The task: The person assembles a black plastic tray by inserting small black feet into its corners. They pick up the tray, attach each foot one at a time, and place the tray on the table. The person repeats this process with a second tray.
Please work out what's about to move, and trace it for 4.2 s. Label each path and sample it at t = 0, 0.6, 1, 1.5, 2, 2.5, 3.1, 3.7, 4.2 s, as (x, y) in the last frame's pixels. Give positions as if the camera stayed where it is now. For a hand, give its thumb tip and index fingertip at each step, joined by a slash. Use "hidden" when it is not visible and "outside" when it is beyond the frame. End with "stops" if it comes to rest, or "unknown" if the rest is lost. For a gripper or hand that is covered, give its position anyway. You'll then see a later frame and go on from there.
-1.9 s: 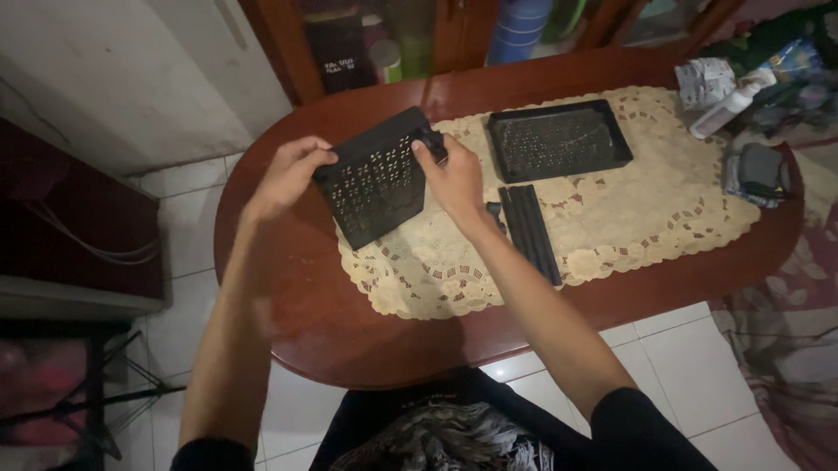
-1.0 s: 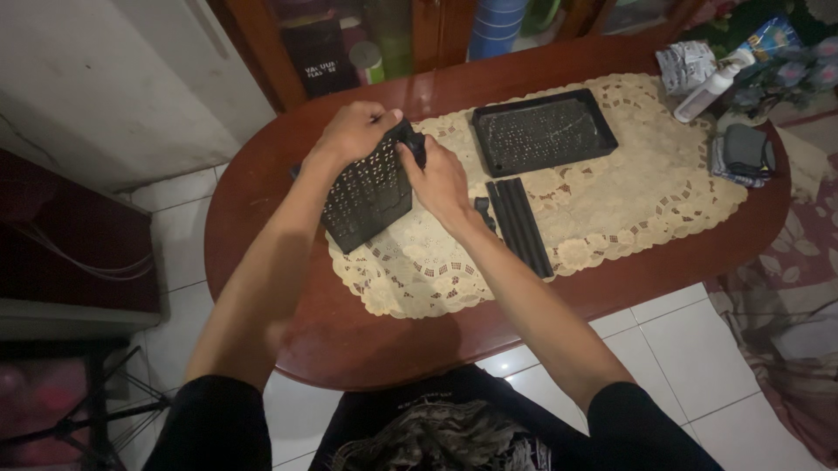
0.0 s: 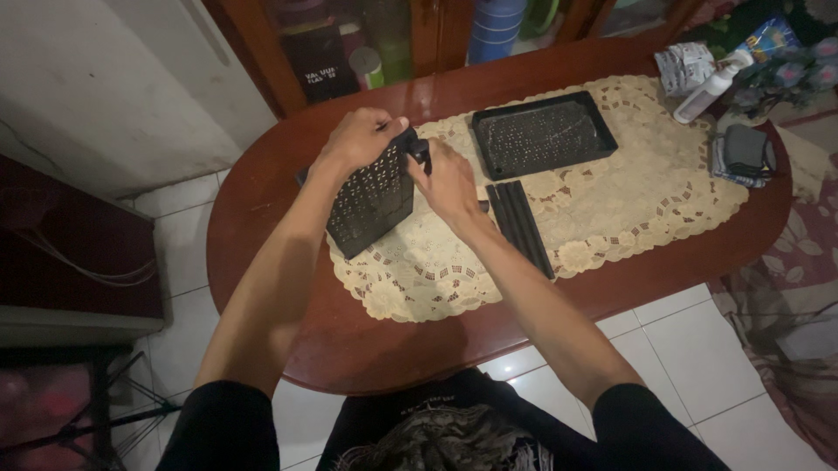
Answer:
small black caster foot: (420, 153) (413, 159) (423, 157) (424, 155) (419, 167) (433, 154) (414, 179) (437, 171) (487, 205)
left hand: (403, 124)/(393, 134) (405, 125)/(395, 134) (408, 126)/(395, 135) (409, 128)/(398, 138) (409, 128)/(396, 142) (403, 125)/(391, 134) (380, 110)/(374, 124) (389, 117)/(380, 129) (392, 115)/(384, 129)
right hand: (407, 160)/(423, 160) (421, 144)/(406, 166) (412, 150)/(409, 166) (406, 150)/(423, 152) (419, 144)/(410, 168) (419, 152)/(427, 157) (420, 176)/(407, 181) (440, 178)/(433, 170) (483, 209)/(488, 200)

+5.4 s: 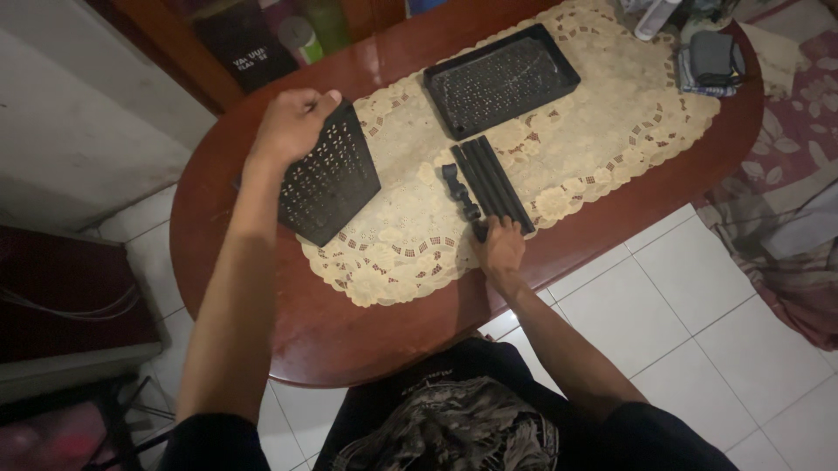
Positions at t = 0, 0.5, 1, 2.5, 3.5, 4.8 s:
black perforated plastic tray: (326, 175) (325, 173) (337, 173) (407, 171) (462, 123) (505, 48)
small black caster foot: (481, 230) (475, 211) hidden (487, 224) stops
left hand: (337, 92)/(328, 113) (340, 94)/(335, 112) (341, 107)/(332, 120) (323, 206)/(299, 178) (380, 150)/(375, 140) (455, 71)/(438, 52)
right hand: (471, 239)/(486, 223) (466, 206)/(485, 195) (429, 180)/(419, 194) (505, 168)/(499, 154) (552, 126)/(562, 103) (577, 43)/(578, 30)

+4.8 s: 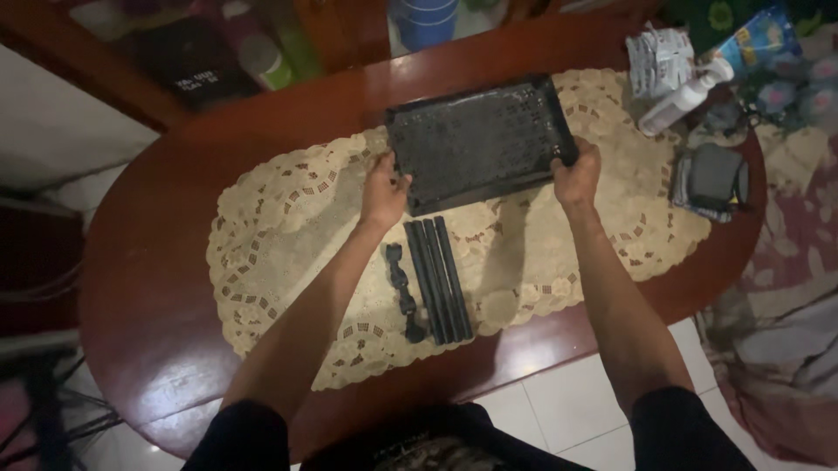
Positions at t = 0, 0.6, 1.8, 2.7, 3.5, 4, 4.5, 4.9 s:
black perforated plastic tray: (479, 143) (473, 144) (487, 163) stops
left hand: (407, 177)/(393, 150) (405, 178)/(397, 155) (382, 195)/(373, 176) (331, 305)/(339, 294) (342, 313)/(351, 307) (342, 306)/(348, 314) (343, 312)/(352, 305) (362, 292)/(370, 281)
right hand: (556, 164)/(560, 147) (546, 163)/(555, 142) (574, 162)/(585, 155) (462, 276)/(457, 270) (422, 286)/(417, 278) (416, 285)/(418, 299) (428, 291)/(421, 290) (472, 271)/(466, 263)

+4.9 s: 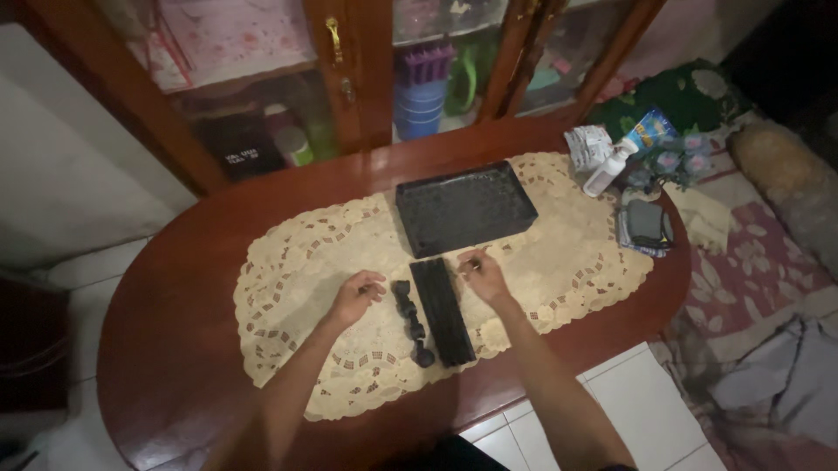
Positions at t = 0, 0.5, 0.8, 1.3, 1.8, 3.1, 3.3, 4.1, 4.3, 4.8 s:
black perforated plastic tray: (465, 207) (469, 190) (465, 195) (457, 197) (454, 193) (310, 285) (311, 283) (296, 281) stops
small black caster foot: (415, 331) (415, 331) (415, 331) (415, 331) (415, 331) (415, 331) (417, 329) (424, 323) (423, 323) (436, 307)
left hand: (377, 286)/(384, 277) (418, 218)/(410, 199) (420, 209)/(401, 187) (412, 207)/(398, 194) (401, 205)/(389, 187) (215, 317)/(221, 306) stops
right hand: (466, 265)/(461, 259) (518, 195)/(522, 185) (517, 184)/(530, 167) (516, 190)/(520, 174) (517, 190)/(514, 173) (387, 275)/(386, 257) (387, 278)/(386, 259) (405, 333)/(420, 321) (403, 336)/(416, 321) (412, 305)/(417, 299)

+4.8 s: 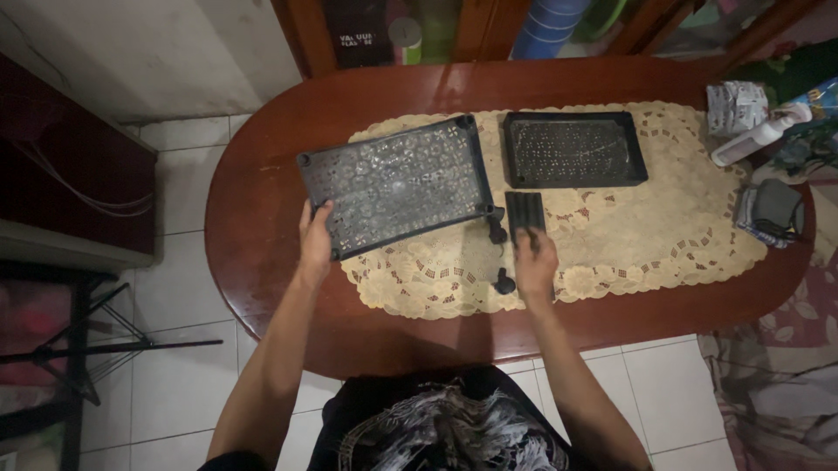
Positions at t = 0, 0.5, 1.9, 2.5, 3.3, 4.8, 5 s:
small black caster foot: (529, 241) (440, 182) (359, 159) (353, 160) (354, 157) (349, 161) (335, 167)
right hand: (520, 232)/(522, 227) (436, 182)/(434, 170) (339, 168)/(354, 149) (335, 168)/(351, 154) (334, 163)/(353, 162) (343, 171)/(357, 165) (405, 175)/(404, 172)

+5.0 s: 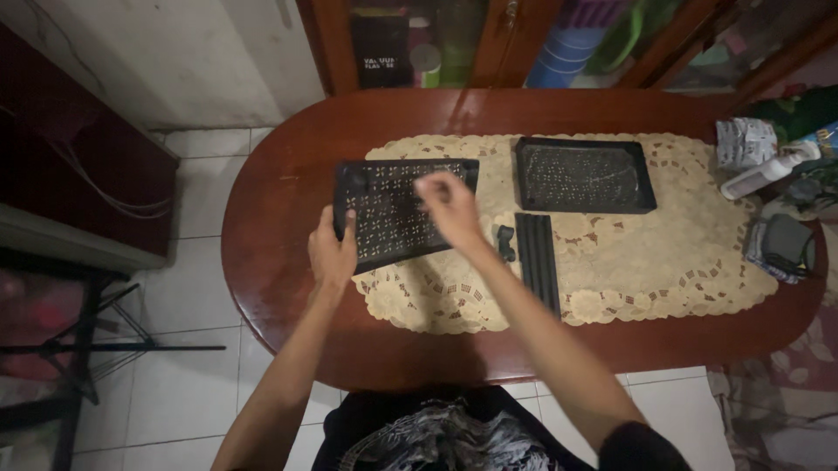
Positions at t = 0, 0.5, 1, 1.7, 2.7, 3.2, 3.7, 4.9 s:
small black caster foot: (354, 179) (342, 175) (339, 179) (342, 172) (326, 175) (334, 173) stops
small black caster foot: (507, 253) (510, 244) (506, 247) (472, 213) (428, 222) (406, 241) (382, 254) (375, 257)
right hand: (424, 189)/(423, 187) (500, 250)/(517, 242) (494, 247)/(509, 240) (473, 217)/(473, 215) (434, 231)/(433, 222) (410, 254)/(408, 236) (386, 266)/(384, 248) (379, 269)/(382, 250)

